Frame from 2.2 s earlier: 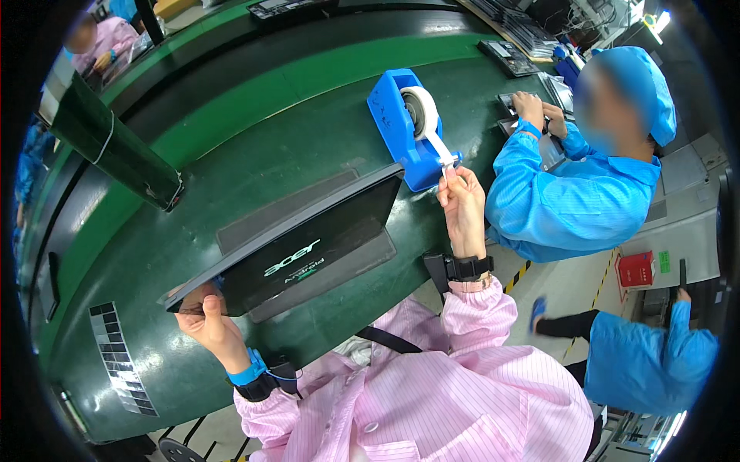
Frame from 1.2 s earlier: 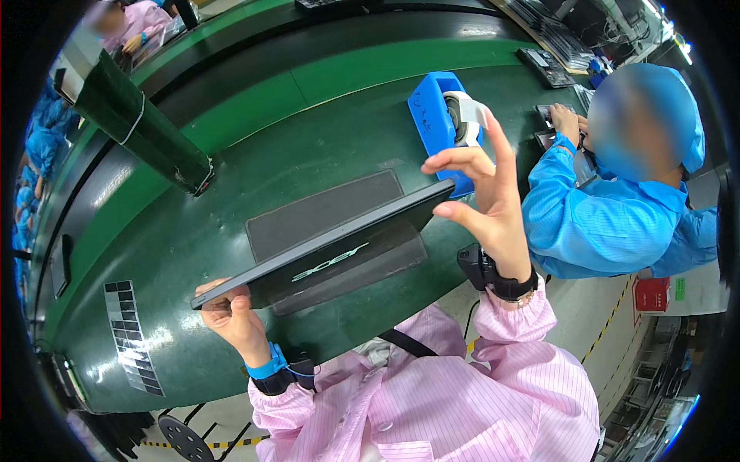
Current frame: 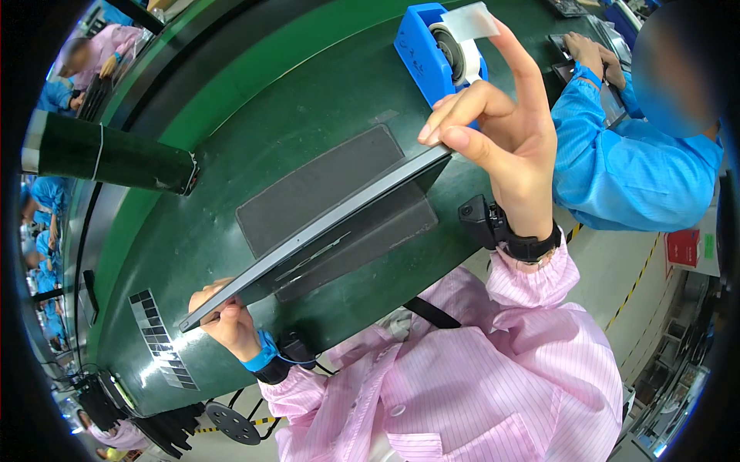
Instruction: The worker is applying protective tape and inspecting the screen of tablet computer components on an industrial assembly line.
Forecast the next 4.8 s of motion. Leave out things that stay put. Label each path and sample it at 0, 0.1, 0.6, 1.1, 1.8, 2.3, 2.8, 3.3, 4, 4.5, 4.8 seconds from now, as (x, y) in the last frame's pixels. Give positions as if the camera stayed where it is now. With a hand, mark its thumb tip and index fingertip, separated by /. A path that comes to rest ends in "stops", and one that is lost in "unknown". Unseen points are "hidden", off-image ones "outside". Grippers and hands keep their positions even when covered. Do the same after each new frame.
Acer tablet: (318, 240) (316, 238) (314, 241) (321, 245) (331, 232) (318, 247) (318, 242) (319, 243) (304, 248) stops
piece of white tape: (469, 22) (437, 24) (487, 44) (438, 112) (449, 110) (469, 97) (454, 174) (457, 173) (444, 147) (430, 142) (437, 160)
left hand: (228, 309)/(215, 293) (226, 308)/(214, 295) (228, 311)/(214, 293) (230, 314)/(216, 293) (341, 278)/(302, 191) (321, 254)/(298, 244) (318, 247)/(295, 240) stops
right hand: (447, 132)/(485, 20) (444, 122)/(457, 21) (496, 93)/(491, 45) (413, 181)/(453, 113) (431, 170)/(462, 112) (497, 160)/(484, 101) (457, 162)/(461, 150) (454, 162)/(461, 147) (434, 159)/(439, 122) (440, 172)/(427, 155) (435, 173)/(426, 151)

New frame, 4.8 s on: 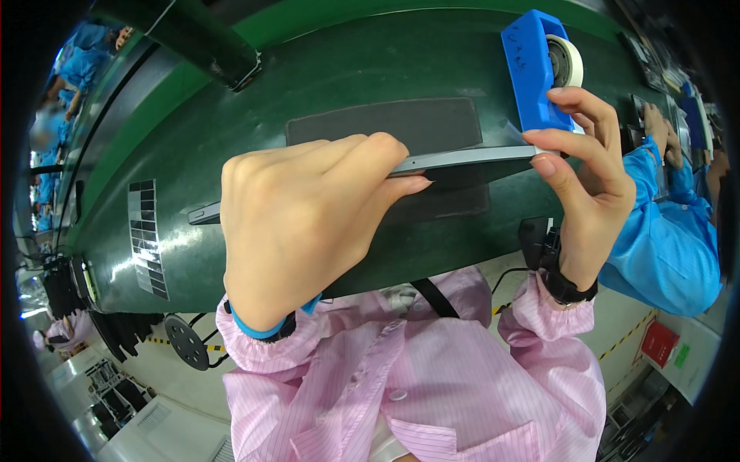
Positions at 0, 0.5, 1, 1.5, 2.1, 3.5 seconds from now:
Acer tablet: (379, 177) (374, 175) (372, 174) (369, 165) (357, 166) (363, 161)
piece of white tape: (540, 150) (549, 150) (546, 144) (541, 114) (526, 111) (533, 109)
left hand: (392, 181)/(378, 163) (395, 177)/(380, 163) (397, 171)/(380, 154) (253, 203)/(185, 187) (257, 217)/(197, 190) (272, 183)/(239, 147)
right hand: (533, 161)/(534, 137) (627, 127)/(545, 72) (666, 134)/(608, 62) (545, 135)/(511, 101) (581, 106)/(515, 91) (496, 142)/(513, 102)

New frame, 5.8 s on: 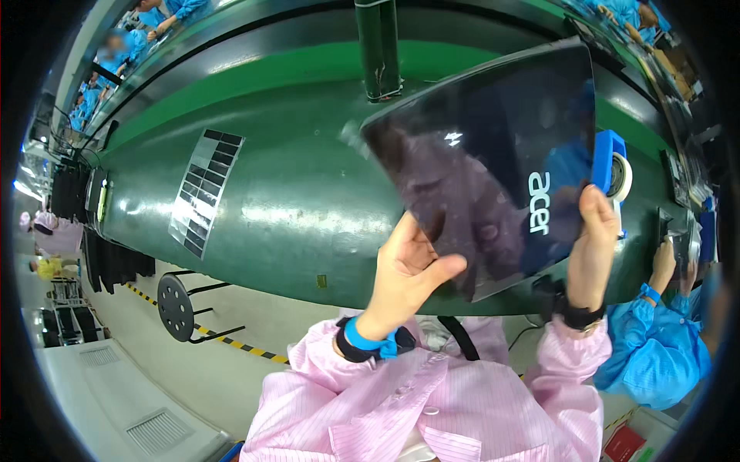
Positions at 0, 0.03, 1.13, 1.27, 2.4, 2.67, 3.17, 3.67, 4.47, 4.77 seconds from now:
Acer tablet: (497, 167) (498, 172) (519, 237) (491, 227) (496, 273) (512, 275) (510, 216) (519, 211) (511, 227) (508, 250)
left hand: (454, 255)/(436, 207) (467, 245)/(446, 200) (463, 279)/(432, 125) (445, 230)/(431, 201) (419, 213)/(429, 227) (409, 267)/(430, 235) (375, 188)/(393, 194) (426, 179)/(430, 163) (344, 199)/(388, 232) (436, 243)/(419, 188)
right hand: (589, 190)/(576, 197) (587, 192)/(572, 199) (586, 236)/(602, 230) (565, 234)/(586, 226) (572, 285)/(577, 271) (592, 279)/(590, 268) (582, 237)/(583, 226) (584, 240)/(582, 225) (580, 239)/(570, 238) (575, 243)/(566, 245)

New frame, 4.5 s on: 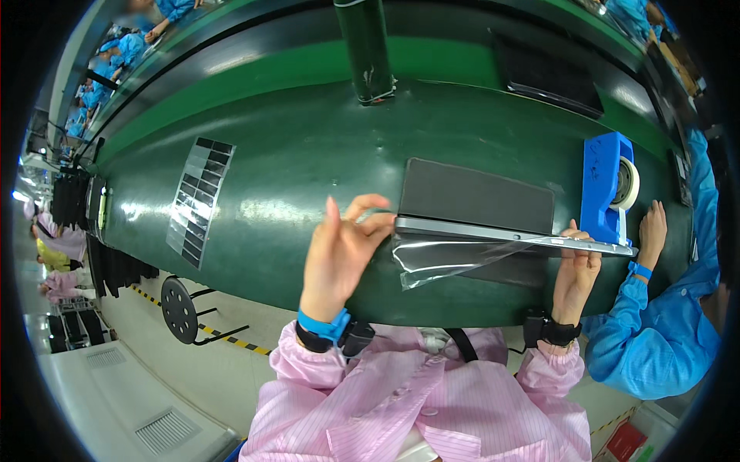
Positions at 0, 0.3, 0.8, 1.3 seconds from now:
Acer tablet: (509, 240) (507, 259) (502, 269) (493, 278)
left hand: (329, 217)/(376, 249) (424, 266)/(409, 204) (417, 281)/(416, 247) (396, 331)/(418, 273)
right hand: (583, 249)/(573, 247) (577, 254)/(568, 254) (577, 266)/(571, 257) (620, 327)/(605, 290)

